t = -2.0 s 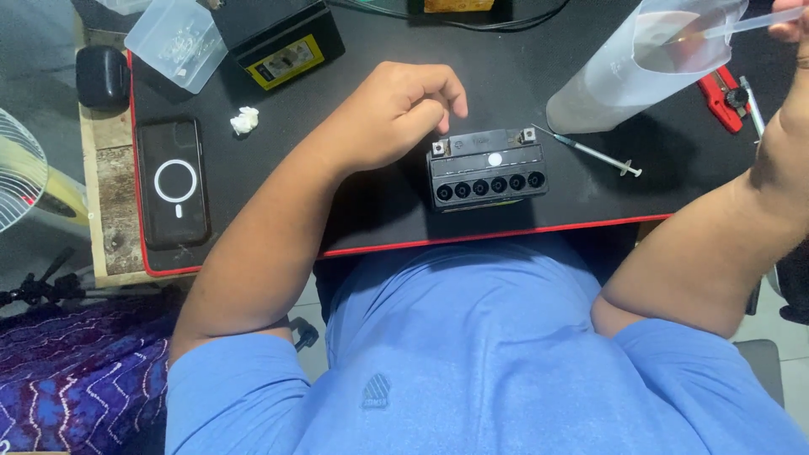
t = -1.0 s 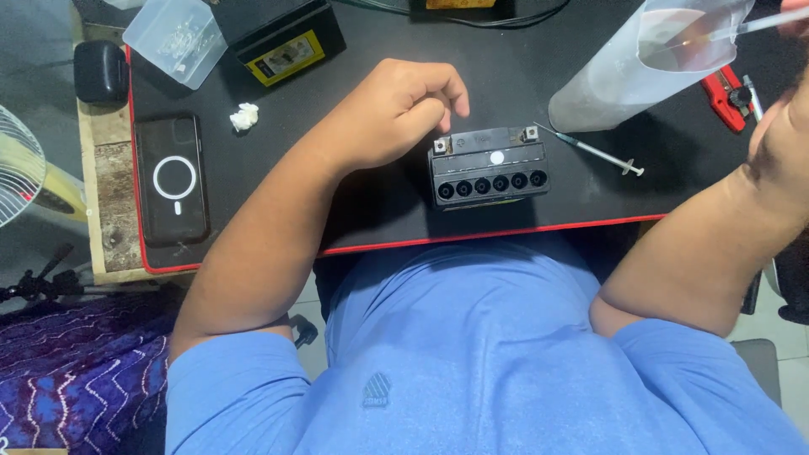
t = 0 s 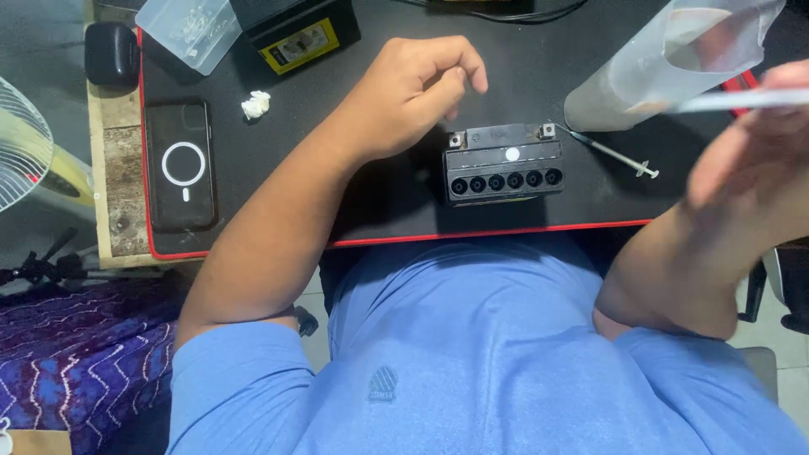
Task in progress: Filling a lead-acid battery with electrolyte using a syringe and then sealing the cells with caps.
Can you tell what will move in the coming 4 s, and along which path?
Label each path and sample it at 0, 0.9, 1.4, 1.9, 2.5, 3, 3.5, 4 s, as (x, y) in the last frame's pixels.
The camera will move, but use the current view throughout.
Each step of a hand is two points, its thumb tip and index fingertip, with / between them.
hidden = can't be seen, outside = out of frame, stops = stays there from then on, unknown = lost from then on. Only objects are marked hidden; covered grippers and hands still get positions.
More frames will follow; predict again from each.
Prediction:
clear plastic syringe with a brownish tip: (727, 101) (492, 166) (476, 164) (476, 166) (476, 175) (489, 170) (498, 163) (502, 160)
left hand: (456, 79)/(477, 97) (461, 69)/(479, 84) (462, 69)/(479, 84) (452, 115)/(483, 111) (476, 195)/(491, 154) (477, 199)/(492, 164) (476, 202)/(487, 168) (476, 202)/(490, 171)
right hand: (774, 121)/(743, 127) (491, 165)/(511, 152) (474, 166)/(484, 154) (471, 172)/(477, 159) (478, 174)/(483, 164) (483, 170)/(522, 119) (514, 143)/(578, 88) (524, 136)/(585, 92)

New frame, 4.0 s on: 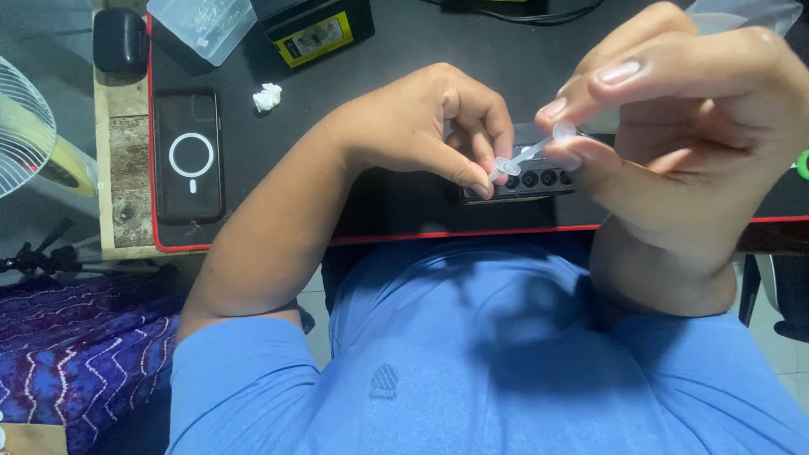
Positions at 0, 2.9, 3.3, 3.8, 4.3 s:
clear plastic syringe with a brownish tip: (518, 159) (652, 138) (508, 175) (479, 177) (486, 173)
left hand: (488, 200)/(503, 170) (486, 51)/(500, 87) (486, 55)/(497, 87) (485, 165)/(498, 143) (475, 199)/(490, 163)
right hand: (545, 135)/(610, 92) (686, 161)/(725, 159) (532, 167)/(556, 175) (490, 174)/(500, 168) (487, 173)/(500, 169)

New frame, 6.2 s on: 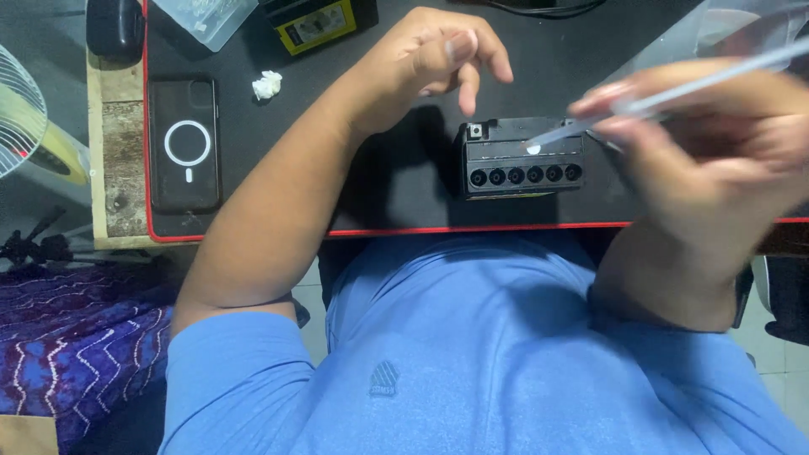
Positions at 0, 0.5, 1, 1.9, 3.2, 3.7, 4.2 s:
clear plastic syringe with a brownish tip: (657, 101) (732, 58) (794, 23) (508, 161) (540, 159) (543, 156) (553, 148)
left hand: (471, 48)/(507, 82) (479, 36)/(507, 78) (484, 38)/(505, 83) (490, 38)/(508, 77) (493, 193)/(504, 162) (492, 193)/(501, 162) (493, 187)/(508, 155)

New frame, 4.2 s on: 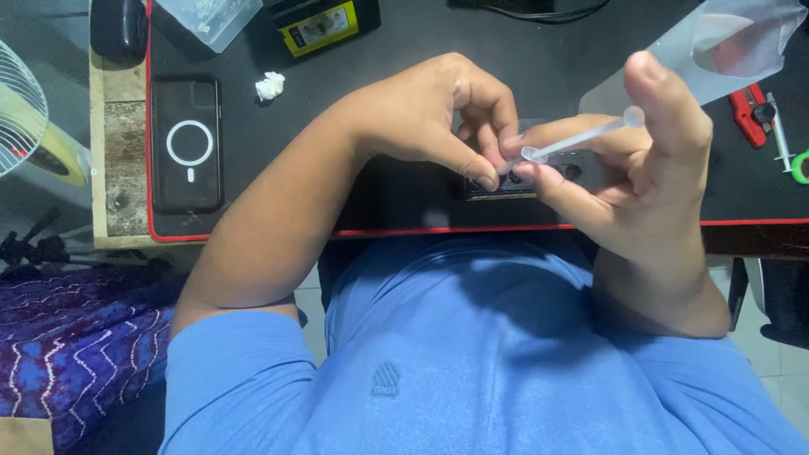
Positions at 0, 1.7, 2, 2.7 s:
clear plastic syringe with a brownish tip: (554, 148) hidden hidden (667, 153)
left hand: (494, 187)/(509, 156) (510, 56)/(492, 101) (512, 67)/(493, 94) (522, 100)/(501, 108)

